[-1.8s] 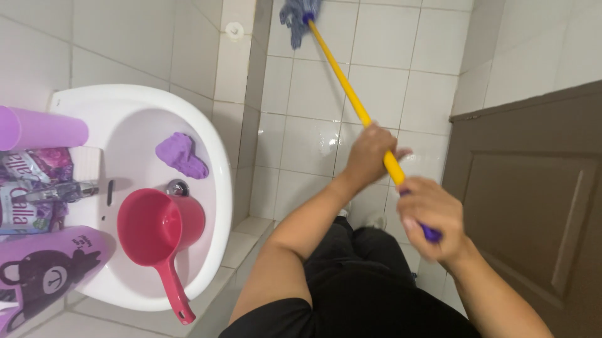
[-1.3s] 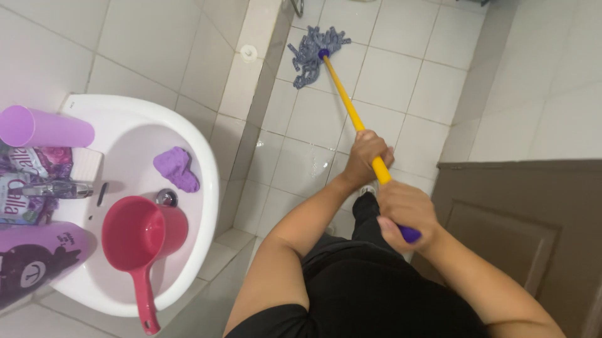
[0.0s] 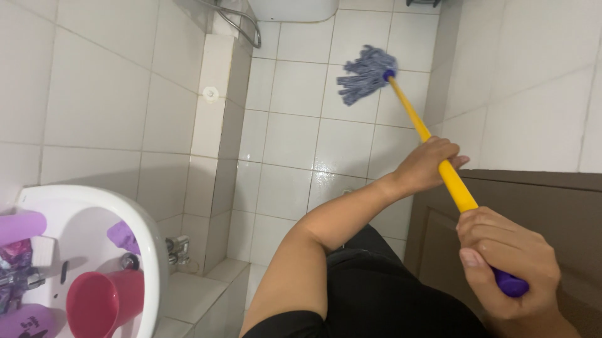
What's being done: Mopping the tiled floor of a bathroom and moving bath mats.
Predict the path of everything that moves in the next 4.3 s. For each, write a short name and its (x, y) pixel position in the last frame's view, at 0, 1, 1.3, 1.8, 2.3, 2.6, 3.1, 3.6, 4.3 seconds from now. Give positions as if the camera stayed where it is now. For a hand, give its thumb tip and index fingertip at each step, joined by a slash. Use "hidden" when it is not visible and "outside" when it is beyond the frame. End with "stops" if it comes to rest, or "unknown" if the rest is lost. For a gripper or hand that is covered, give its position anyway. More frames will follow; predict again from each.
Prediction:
string mop with yellow handle: (417, 122) (432, 172) (351, 214) (273, 240) (300, 185) (282, 204) (268, 149) (300, 4) outside
left hand: (465, 159)/(447, 161) (447, 198)/(441, 193) (374, 219)/(368, 216) (321, 207)/(316, 212) (348, 148)/(346, 145) (318, 171)/(314, 166) (310, 125)/(309, 123) outside outside
right hand: (463, 249)/(478, 263) (435, 296)/(441, 305) outside outside (436, 84)/(441, 115) (360, 116)/(371, 134) (329, 33)/(340, 46) outside unknown

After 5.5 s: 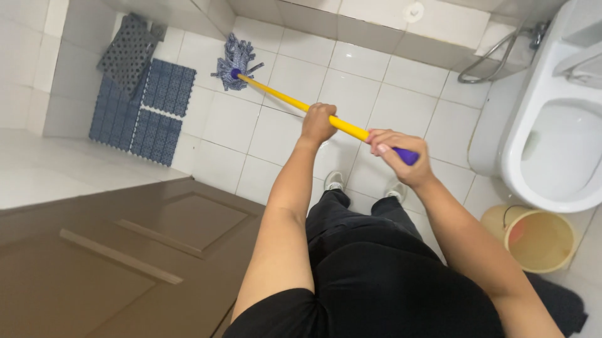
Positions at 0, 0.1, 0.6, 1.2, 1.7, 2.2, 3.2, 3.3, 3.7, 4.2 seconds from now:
string mop with yellow handle: (295, 103) (309, 106) (408, 114) (310, 63) (325, 60) (523, 7) outside outside outside outside
left hand: (335, 117)/(333, 120) (351, 119)/(347, 122) (454, 123)/(443, 135) (354, 87)/(341, 89) (356, 58)/(354, 77) (562, 21)/(531, 46) outside outside outside (442, 1)/(434, 8)
right hand: (380, 148)/(376, 156) (405, 149)/(400, 158) (579, 211)/(569, 217) (374, 119)/(376, 126) (430, 150)/(448, 151) outside outside outside outside outside

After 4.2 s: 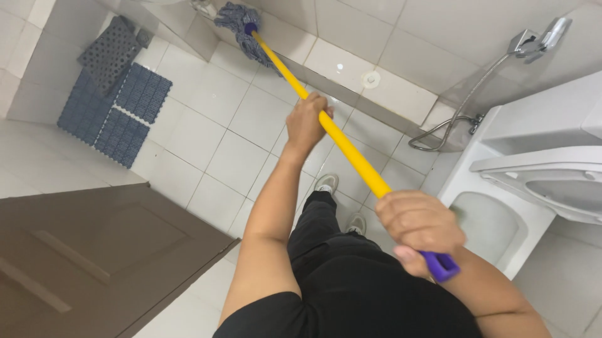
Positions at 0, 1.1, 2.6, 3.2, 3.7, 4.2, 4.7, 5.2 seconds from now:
string mop with yellow handle: (299, 89) (325, 197) (134, 193) (166, 240) (187, 279) (55, 82) outside outside
left hand: (333, 109)/(326, 113) (361, 198)/(361, 195) (204, 172)/(201, 176) (246, 175)/(238, 190) (274, 195)/(268, 212) (102, 101)/(96, 96) outside outside
right hand: (399, 244)/(409, 241) outside (155, 260)/(166, 266) outside outside outside outside outside

